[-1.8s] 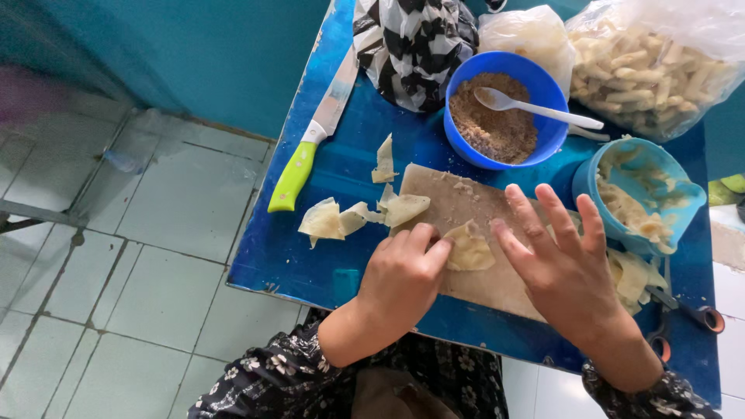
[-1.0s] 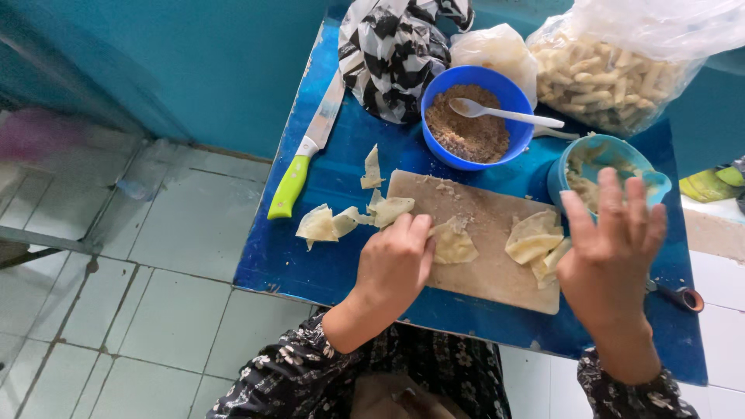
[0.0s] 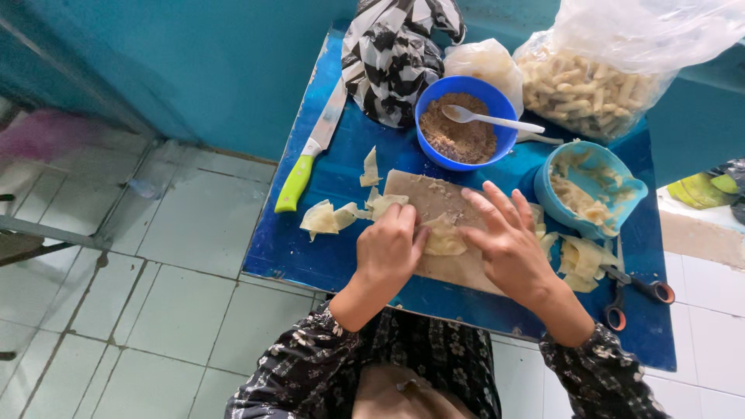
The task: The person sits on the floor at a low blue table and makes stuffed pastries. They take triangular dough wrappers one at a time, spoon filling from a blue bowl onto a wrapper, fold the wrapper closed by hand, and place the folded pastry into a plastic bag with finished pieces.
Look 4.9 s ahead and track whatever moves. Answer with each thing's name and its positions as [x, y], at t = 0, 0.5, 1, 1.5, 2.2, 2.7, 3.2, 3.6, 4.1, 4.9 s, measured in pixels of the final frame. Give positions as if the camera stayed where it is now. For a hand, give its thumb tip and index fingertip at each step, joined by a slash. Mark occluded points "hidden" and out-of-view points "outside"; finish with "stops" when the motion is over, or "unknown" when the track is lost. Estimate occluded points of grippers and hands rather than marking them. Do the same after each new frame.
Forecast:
white plastic spoon: [487, 119] [487, 119] [493, 126] [493, 118] [481, 245] [478, 249] [475, 130] stops
left hand: [428, 230]/[416, 224] [414, 237]/[402, 235] [419, 241]/[417, 228] [420, 237]/[418, 219] [422, 238]/[421, 216] [426, 238]/[423, 217] [431, 247]/[435, 232] [440, 251]/[437, 247] [433, 254]/[441, 242] [434, 248]/[430, 241]
right hand: [486, 247]/[461, 234] [561, 250]/[550, 233] [523, 126]/[523, 124] [542, 109]/[530, 110] [530, 252]/[524, 245] [522, 267]/[521, 258] [504, 177]/[509, 173] [463, 254]/[468, 248] [456, 262]/[452, 247] [449, 260]/[452, 249]

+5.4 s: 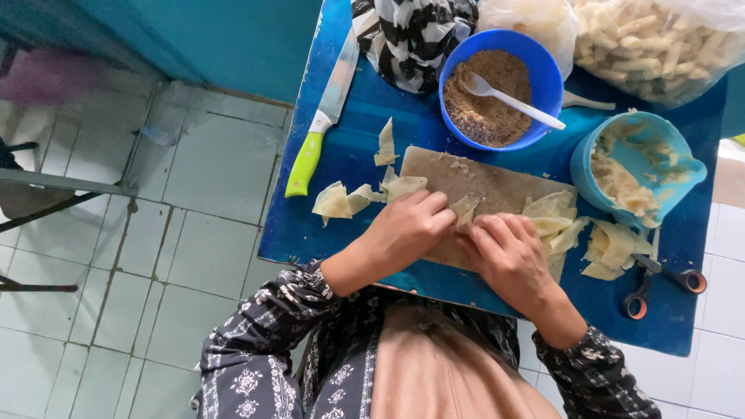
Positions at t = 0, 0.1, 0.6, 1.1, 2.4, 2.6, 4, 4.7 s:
left hand: [443, 230]/[444, 225] [452, 224]/[444, 219] [441, 228]/[446, 221] [453, 215]/[440, 211] [445, 216]/[463, 182] [441, 210]/[458, 170] [435, 247]/[444, 230] [519, 221]/[512, 214]
right hand: [468, 240]/[465, 228] [469, 236]/[467, 225] [474, 232]/[471, 218] [469, 218]/[478, 215] [478, 220]/[476, 193] [470, 214]/[471, 199] [599, 244]/[619, 236] [605, 287]/[611, 281]

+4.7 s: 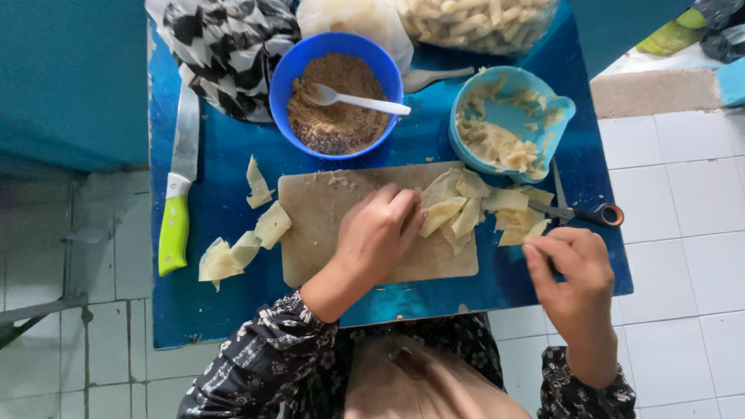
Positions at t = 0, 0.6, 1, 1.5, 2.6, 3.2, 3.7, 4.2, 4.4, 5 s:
triangular dough wrapper: hidden [503, 202] [476, 228] [486, 197] [453, 185] [454, 200] [454, 202] [458, 207] [458, 199] [458, 196]
left hand: [424, 213]/[415, 209] [440, 222]/[440, 212] [465, 235]/[465, 203] [441, 202]/[451, 188] [441, 206]/[437, 183] [432, 197]/[430, 191] [445, 212]/[436, 202] [439, 206]/[433, 197] [456, 230]/[444, 215] [447, 211]/[446, 202]
right hand: [532, 249]/[534, 241] [522, 197]/[524, 193] [516, 205]/[483, 215] [484, 229]/[488, 189] [462, 196]/[461, 185] [475, 198]/[471, 193] [461, 216]/[466, 191] [481, 197]/[477, 194] [484, 193]/[479, 190] [480, 195]/[474, 195]

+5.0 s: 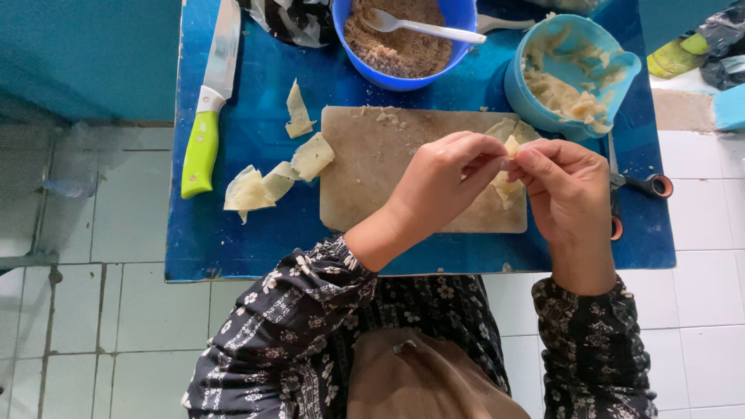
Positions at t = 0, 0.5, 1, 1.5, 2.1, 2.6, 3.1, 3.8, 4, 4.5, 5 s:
triangular dough wrapper: [511, 149] [513, 150] [511, 156] [516, 150] [504, 156] [494, 149] [443, 172] [404, 175] stops
left hand: [502, 161]/[500, 152] [508, 169]/[500, 159] [492, 151]/[494, 150] [507, 173]/[499, 161] [487, 142]/[486, 139] [473, 143]/[487, 107] [452, 192]/[439, 124] [387, 169]/[377, 168] [383, 178]/[368, 174] [378, 185]/[366, 176] [382, 211]/[386, 185]
right hand: [532, 152]/[524, 152] [535, 151]/[525, 151] [541, 149]/[531, 150] [540, 147]/[530, 149] [535, 153]/[536, 143] [526, 146]/[526, 117] [466, 161]/[455, 144] [487, 108]/[485, 92] [554, 122]/[562, 101] [528, 145]/[540, 122] [446, 174]/[397, 139]

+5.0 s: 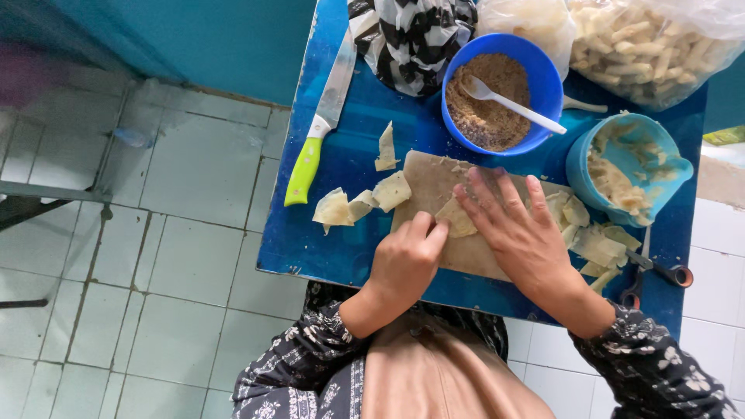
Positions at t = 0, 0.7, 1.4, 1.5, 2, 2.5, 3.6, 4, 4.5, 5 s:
white plastic spoon: [510, 104] [510, 104] [510, 104] [510, 104] [504, 93] [510, 93] [487, 241] [517, 119] [513, 102] [513, 102]
left hand: [434, 242]/[444, 222] [442, 234]/[442, 220] [442, 227]/[437, 218] [447, 227]/[431, 210] [455, 214]/[446, 208] [441, 210]/[437, 211] [445, 218]/[440, 185] [451, 219]/[451, 203] [454, 227]/[447, 224] [455, 228]/[449, 225]
right hand: [496, 223]/[462, 184] [597, 240]/[594, 214] [516, 241]/[484, 218] [536, 212]/[521, 193] [529, 91]/[531, 92] [566, 85]/[546, 91] [511, 283]/[507, 272] [563, 139]/[555, 116] [483, 221]/[492, 218] [484, 221]/[497, 210]

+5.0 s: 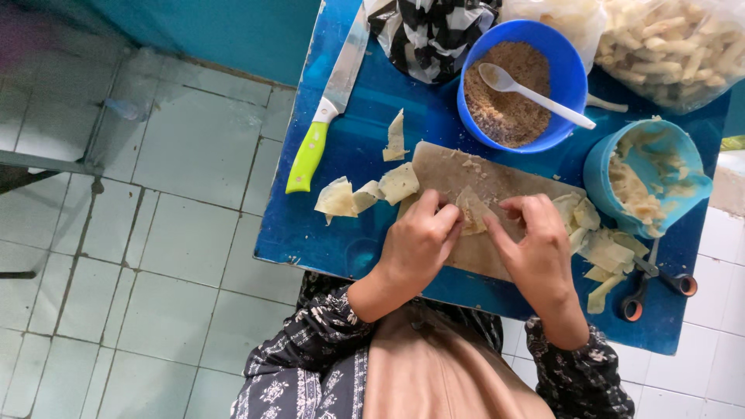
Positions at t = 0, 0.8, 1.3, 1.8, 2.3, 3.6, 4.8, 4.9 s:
triangular dough wrapper: [473, 212] [471, 208] [465, 204] [463, 199] [463, 195] [466, 200] [461, 186] [460, 184]
left hand: [461, 225]/[454, 221] [458, 222]/[462, 207] [447, 238]/[456, 225] [458, 211]/[448, 205] [443, 219]/[449, 212] [451, 208]/[451, 205] [448, 206]/[460, 181] [439, 197]/[452, 170]
right hand: [491, 219]/[504, 207] [483, 224]/[490, 208] [485, 236]/[478, 218] [474, 216]/[480, 211] [473, 219]/[473, 209] [479, 216]/[482, 200] [475, 207]/[469, 187] [473, 203]/[469, 184]

